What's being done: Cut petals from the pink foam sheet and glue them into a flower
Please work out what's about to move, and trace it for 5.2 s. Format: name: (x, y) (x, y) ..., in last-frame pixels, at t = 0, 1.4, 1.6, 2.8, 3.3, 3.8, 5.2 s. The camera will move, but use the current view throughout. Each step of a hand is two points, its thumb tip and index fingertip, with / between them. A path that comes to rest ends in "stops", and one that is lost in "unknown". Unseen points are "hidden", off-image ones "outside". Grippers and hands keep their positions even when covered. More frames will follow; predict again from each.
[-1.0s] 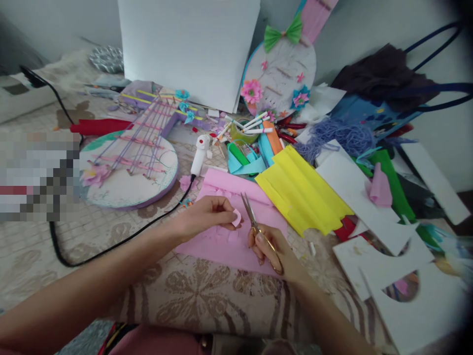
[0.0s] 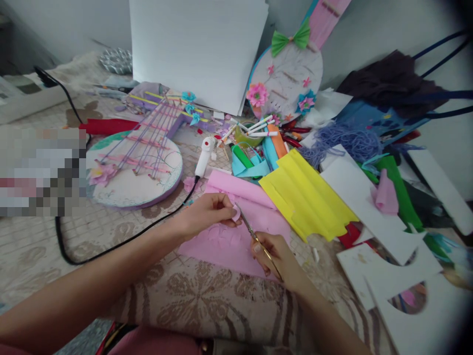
gold-handled scissors: (255, 238) (260, 225) (261, 224) (264, 223) (258, 232) (252, 235) (253, 236)
small pink petal piece: (236, 213) (246, 235) (247, 235) (248, 236) (242, 214) (239, 207) (238, 207)
left hand: (242, 213)/(232, 215) (252, 235)/(243, 236) (252, 232)/(246, 235) (252, 235)/(246, 237) (245, 214)/(238, 217) (241, 208)/(234, 212) (241, 208)/(234, 212)
right hand: (249, 243)/(259, 258) (248, 240)/(250, 243) (249, 239)/(253, 244) (250, 238)/(253, 243) (257, 240)/(252, 250) (248, 243)/(251, 255) (246, 243)/(253, 255)

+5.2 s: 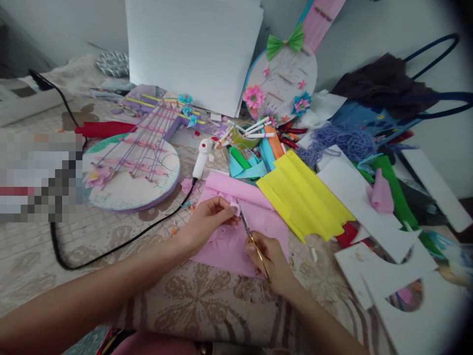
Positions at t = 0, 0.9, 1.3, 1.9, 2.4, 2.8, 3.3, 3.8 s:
right hand: (244, 244)/(251, 257) (242, 247)/(254, 259) (252, 246)/(252, 263) (249, 247)/(257, 261) (246, 249)/(258, 263) (255, 244)/(251, 258) (251, 243)/(249, 256) (248, 244)/(251, 257)

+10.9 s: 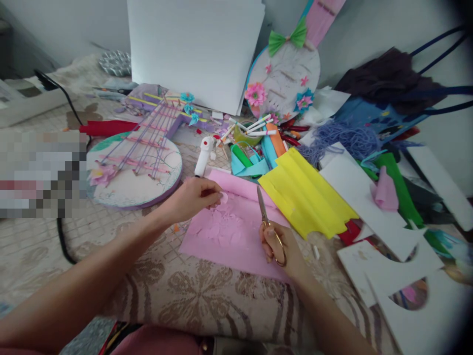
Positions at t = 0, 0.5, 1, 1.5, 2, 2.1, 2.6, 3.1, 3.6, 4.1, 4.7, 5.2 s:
gold-handled scissors: (267, 225) (276, 216) (276, 208) (269, 208) (263, 207) (262, 208) (264, 208) (265, 215) stops
white hot glue gun: (204, 156) (204, 156) (204, 156) (204, 156) (204, 156) (204, 156) (204, 156) (204, 156) (204, 156) (203, 149) (219, 134) (238, 231)
pink petal flower: (188, 183) (188, 183) (188, 183) (188, 183) (186, 180) (186, 180) (184, 177) (207, 192) (205, 193) (165, 167) (157, 161) (188, 191)
left hand: (223, 198)/(225, 203) (200, 177)/(203, 179) (198, 175)/(200, 176) (184, 173)/(182, 178) (189, 177)/(188, 176) (190, 178)/(188, 180) (179, 171)/(178, 174) (205, 188)/(208, 187) (196, 183)/(203, 181) (167, 168)/(166, 173) (162, 163)/(164, 167) (191, 190)/(186, 193)
right hand: (265, 226)/(265, 244) (270, 219)/(271, 234) (270, 215)/(278, 221) (269, 214)/(274, 213) (268, 217)/(271, 211) (269, 217)/(271, 210) (270, 218)/(272, 209) (255, 209)/(249, 204) (214, 199)/(218, 206) (191, 161)/(205, 160) (205, 148)/(198, 159) (219, 248)/(217, 255)

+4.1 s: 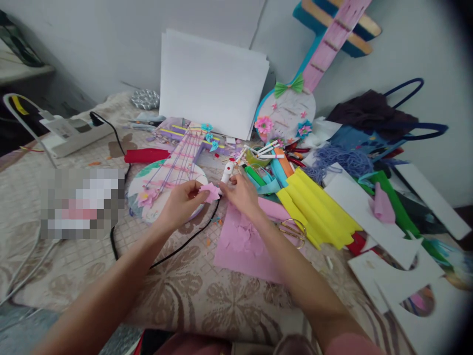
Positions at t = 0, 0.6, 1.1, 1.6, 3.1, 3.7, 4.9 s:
white hot glue gun: (228, 173) (246, 164) (269, 244) (253, 249) (249, 250) (248, 250) (219, 276)
pink petal flower: (211, 192) (207, 187) (227, 210) (228, 213) (228, 214) (228, 215) (225, 189)
left hand: (210, 193)/(207, 196) (208, 189)/(207, 191) (227, 209)/(223, 212) (226, 215)/(223, 220) (224, 217)/(220, 219) (223, 216)/(219, 219) (223, 191)/(221, 192)
right hand: (221, 184)/(230, 182) (239, 176)/(230, 184) (257, 258)/(254, 265) (247, 264)/(249, 265) (245, 263)/(247, 269) (245, 264)/(247, 268) (262, 214)/(254, 213)

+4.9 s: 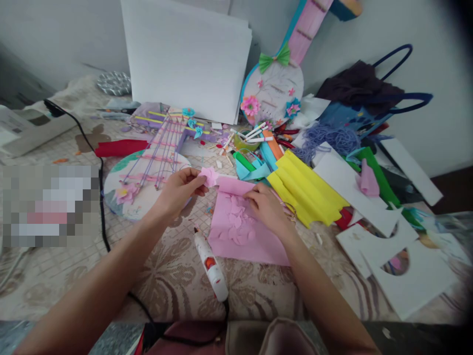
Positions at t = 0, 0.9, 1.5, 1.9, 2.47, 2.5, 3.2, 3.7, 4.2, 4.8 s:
pink petal flower: (209, 177) (211, 179) (211, 178) (211, 178) (220, 189) (221, 190) (212, 182) stops
left hand: (207, 179)/(205, 180) (209, 180)/(208, 183) (208, 180)/(206, 182) (209, 180)/(206, 183) (218, 191)/(214, 192) (218, 191)/(215, 192) (211, 183)/(208, 185) stops
right hand: (251, 199)/(243, 199) (226, 194)/(222, 194) (230, 195)/(223, 194) (252, 195)/(246, 195) (253, 224)/(249, 226) (253, 224)/(249, 226) (256, 214)/(247, 215) (256, 213)/(245, 212) (251, 221)/(237, 217) (245, 229)/(237, 230)

